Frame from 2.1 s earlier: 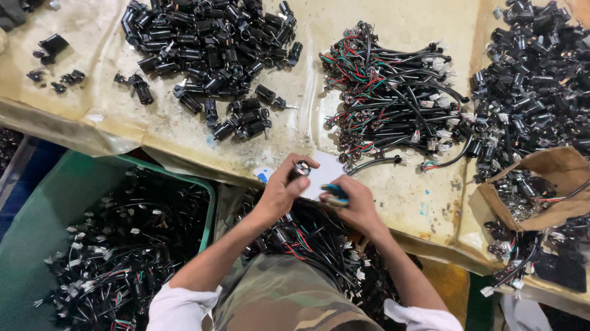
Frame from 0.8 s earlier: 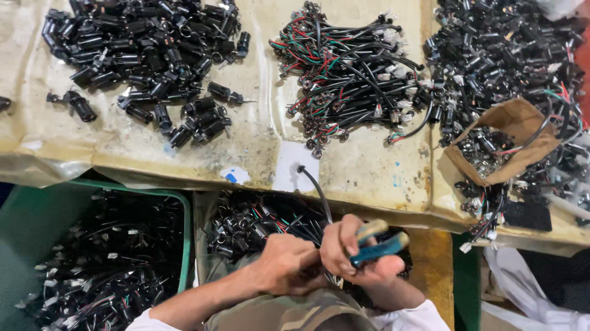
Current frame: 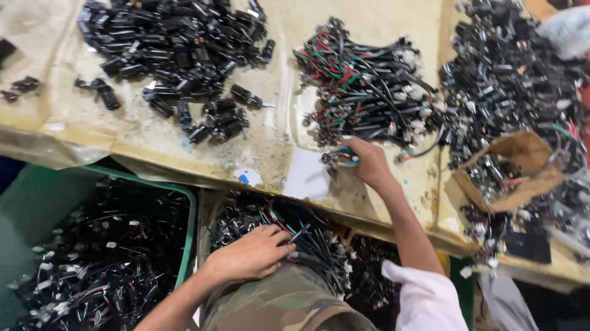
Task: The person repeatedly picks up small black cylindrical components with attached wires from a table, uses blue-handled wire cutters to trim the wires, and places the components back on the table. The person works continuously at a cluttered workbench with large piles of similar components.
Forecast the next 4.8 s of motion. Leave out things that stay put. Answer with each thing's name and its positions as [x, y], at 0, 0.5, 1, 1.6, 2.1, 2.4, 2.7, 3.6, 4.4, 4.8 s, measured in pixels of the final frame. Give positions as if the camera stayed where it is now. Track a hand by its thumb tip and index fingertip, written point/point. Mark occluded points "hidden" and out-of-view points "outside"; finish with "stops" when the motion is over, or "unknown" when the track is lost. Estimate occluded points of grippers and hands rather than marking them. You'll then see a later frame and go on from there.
blue-handled wire cutters: [346, 156] [393, 167] [464, 148] [278, 167] [288, 171] [296, 172] [292, 175] [290, 176] [311, 200] [367, 221]
black cylindrical switch: hidden hidden hidden hidden [241, 139] [259, 178] [69, 96] outside outside hidden
black cylindrical switch: [107, 96] [107, 96] [107, 96] [107, 96] [107, 96] [107, 96] [102, 95] [88, 94] [253, 159] [293, 213]
black cable with connector: hidden hidden hidden [348, 135] [349, 140] [350, 140] [346, 139] [343, 138] [302, 150] [341, 167]
left hand: [276, 264]/[296, 244] [315, 191]/[324, 174] [130, 113]/[146, 112] [219, 106]/[215, 97] [257, 146]/[243, 129] [273, 189]/[263, 167] [95, 98]/[80, 88] [111, 101]/[75, 96] [261, 165]/[254, 146] [298, 227]/[308, 209]
right hand: [345, 156]/[345, 144] [375, 152]/[383, 155] [448, 129]/[445, 119] [288, 175]/[278, 157] [287, 173]/[290, 162] [299, 180]/[295, 166] [293, 181]/[290, 167] [291, 176]/[293, 168] [288, 203]/[298, 197] [319, 220]/[332, 208]

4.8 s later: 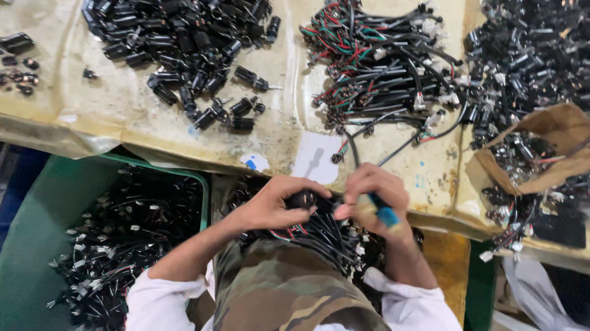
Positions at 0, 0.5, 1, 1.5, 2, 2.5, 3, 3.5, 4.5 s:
blue-handled wire cutters: [380, 211] [374, 223] [397, 256] [373, 135] [420, 138] [453, 147] [398, 153] [382, 161] [378, 155]
black cylindrical switch: [302, 200] [308, 217] [336, 231] hidden hidden hidden hidden hidden hidden
black cable with connector: [354, 153] [324, 166] [358, 179] hidden hidden hidden hidden hidden hidden
black cable with connector: [398, 150] [398, 150] [398, 150] [354, 141] [368, 128] [358, 133] stops
left hand: [307, 214]/[318, 196] [319, 229]/[315, 218] [340, 249]/[337, 234] [307, 249]/[323, 232] [298, 249]/[316, 230] [262, 77]/[266, 57] [361, 118]/[364, 116] [450, 102]/[472, 87] [291, 66]/[286, 50]
right hand: [328, 207]/[343, 196] [344, 228]/[347, 212] [391, 263]/[374, 249] [370, 139]/[378, 134] [423, 148]/[429, 131] [440, 144]/[451, 142] [393, 148]/[404, 145] [383, 164]/[391, 152] [376, 160]/[384, 142]

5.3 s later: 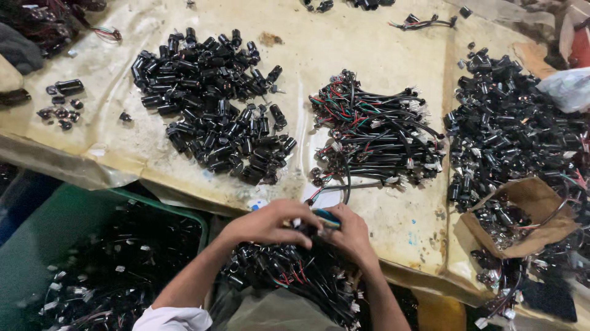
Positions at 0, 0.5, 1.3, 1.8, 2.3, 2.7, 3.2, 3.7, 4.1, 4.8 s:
blue-handled wire cutters: [325, 218] [321, 210] [313, 209] [328, 222] [360, 257] [352, 234] [382, 277] [340, 173] [324, 216] [318, 224]
black cylindrical switch: hidden hidden [299, 160] [302, 208] [319, 252] [312, 241] [325, 298] hidden hidden hidden
black cable with connector: [348, 182] [347, 179] [346, 174] [344, 183] [357, 197] [346, 199] [342, 243] hidden hidden hidden
left hand: [306, 240]/[316, 223] [474, 187]/[508, 161] [300, 170]/[304, 155] [300, 197]/[309, 207] [325, 262]/[332, 247] [321, 252]/[321, 240] [334, 312]/[325, 299] [283, 299]/[296, 275] [243, 181]/[248, 166] [306, 226]/[290, 207]
right hand: [322, 228]/[322, 208] [318, 217]/[323, 202] [320, 220]/[322, 204] [317, 226]/[325, 220] [350, 257]/[351, 246] [335, 235]/[343, 231] [388, 275]/[366, 280] [342, 182]/[344, 170] [315, 213]/[316, 204] [317, 229]/[321, 214]

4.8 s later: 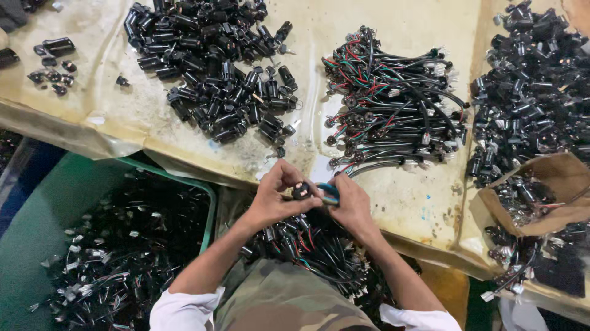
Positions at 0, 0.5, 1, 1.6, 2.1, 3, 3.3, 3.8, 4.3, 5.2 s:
blue-handled wire cutters: [327, 194] [377, 218] [354, 240] [339, 214] [394, 275] [373, 190] [348, 191] [336, 185] [347, 189] [340, 227]
black cylindrical switch: [301, 190] [303, 197] [314, 242] [310, 221] [323, 276] hidden hidden hidden hidden hidden
black cable with connector: [373, 166] [369, 176] [352, 167] [330, 168] [340, 211] hidden hidden hidden hidden hidden
black cylindrical switch: hidden hidden hidden hidden hidden hidden hidden [290, 140] [312, 195] [308, 206]
black cable with connector: hidden hidden hidden hidden hidden hidden [388, 157] [386, 164] [385, 161] [351, 177]
left hand: [316, 199]/[300, 179] [303, 194]/[309, 203] [324, 256]/[330, 245] [324, 236]/[320, 226] [336, 291]/[327, 271] [295, 276]/[314, 265] [280, 188]/[292, 170] [298, 155]/[294, 137] [324, 210]/[312, 186] [307, 198]/[311, 206]
right hand: [326, 199]/[331, 184] [347, 212]/[357, 206] [347, 246]/[340, 235] [315, 215]/[325, 211] [419, 290]/[375, 281] [357, 199]/[359, 183] [342, 191]/[341, 175] [333, 194]/[341, 179] [342, 192]/[345, 183] [325, 226]/[332, 221]

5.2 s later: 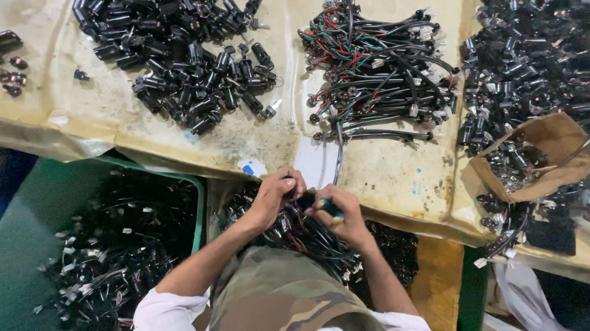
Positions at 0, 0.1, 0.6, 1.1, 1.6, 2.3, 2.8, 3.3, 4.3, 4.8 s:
blue-handled wire cutters: [330, 210] [351, 204] [333, 226] [389, 237] [405, 159] [309, 146] [314, 161] [360, 200] [407, 225] [390, 206]
black cylindrical switch: [295, 190] [294, 189] [302, 230] [322, 259] [273, 251] hidden hidden hidden hidden hidden
black cable with connector: [339, 156] [350, 148] [311, 161] [328, 182] [295, 269] hidden hidden hidden hidden hidden
black cylindrical switch: hidden hidden hidden hidden hidden [263, 29] [283, 91] [318, 197] [316, 237] [326, 211]
black cable with connector: hidden hidden hidden hidden hidden hidden hidden [365, 109] [329, 176] [338, 154]
left hand: [293, 183]/[299, 190] [296, 183]/[303, 188] [311, 245]/[308, 233] [328, 269]/[321, 253] [280, 269]/[298, 257] [259, 33]/[266, 15] [297, 104]/[286, 83] [327, 213]/[330, 201] [324, 244]/[313, 234] [330, 223]/[321, 212]
right hand: [315, 209]/[321, 204] [324, 204]/[335, 199] [314, 230]/[315, 218] [412, 262]/[369, 252] [377, 161]/[370, 160] [320, 149]/[313, 135] [311, 167]/[317, 155] [344, 209]/[347, 197] [420, 248]/[375, 230] [382, 205]/[365, 205]

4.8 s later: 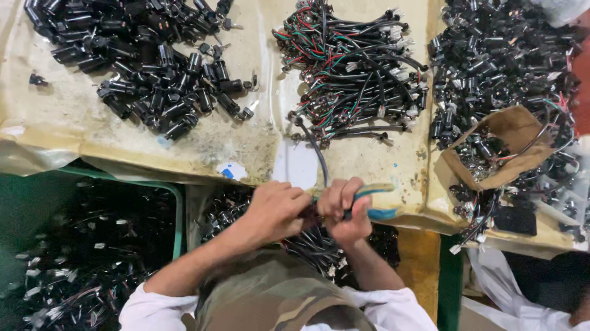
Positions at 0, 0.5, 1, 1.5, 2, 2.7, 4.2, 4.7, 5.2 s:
blue-handled wire cutters: [371, 202] [348, 92] [288, 163] [292, 155] [403, 182] [311, 199] [366, 80] [340, 86] [344, 85]
black cylindrical switch: hidden hidden [235, 75] [272, 127] [286, 201] [279, 209] hidden hidden hidden
black cable with connector: hidden hidden [343, 139] [352, 144] [374, 161] [284, 164] hidden hidden hidden
left hand: [314, 224]/[304, 213] [263, 245]/[282, 223] [235, 86]/[228, 73] [281, 144]/[273, 116] [302, 217]/[298, 199] [295, 220]/[292, 209] [279, 249]/[296, 235] [271, 262]/[296, 232] [269, 15]/outside
right hand: [364, 202]/[347, 203] [349, 100]/[346, 83] [291, 158]/[292, 148] [294, 167]/[296, 148] [355, 166]/[363, 163] [292, 205]/[303, 200] [367, 91]/[371, 74] [345, 95]/[350, 78] [346, 92]/[353, 76]

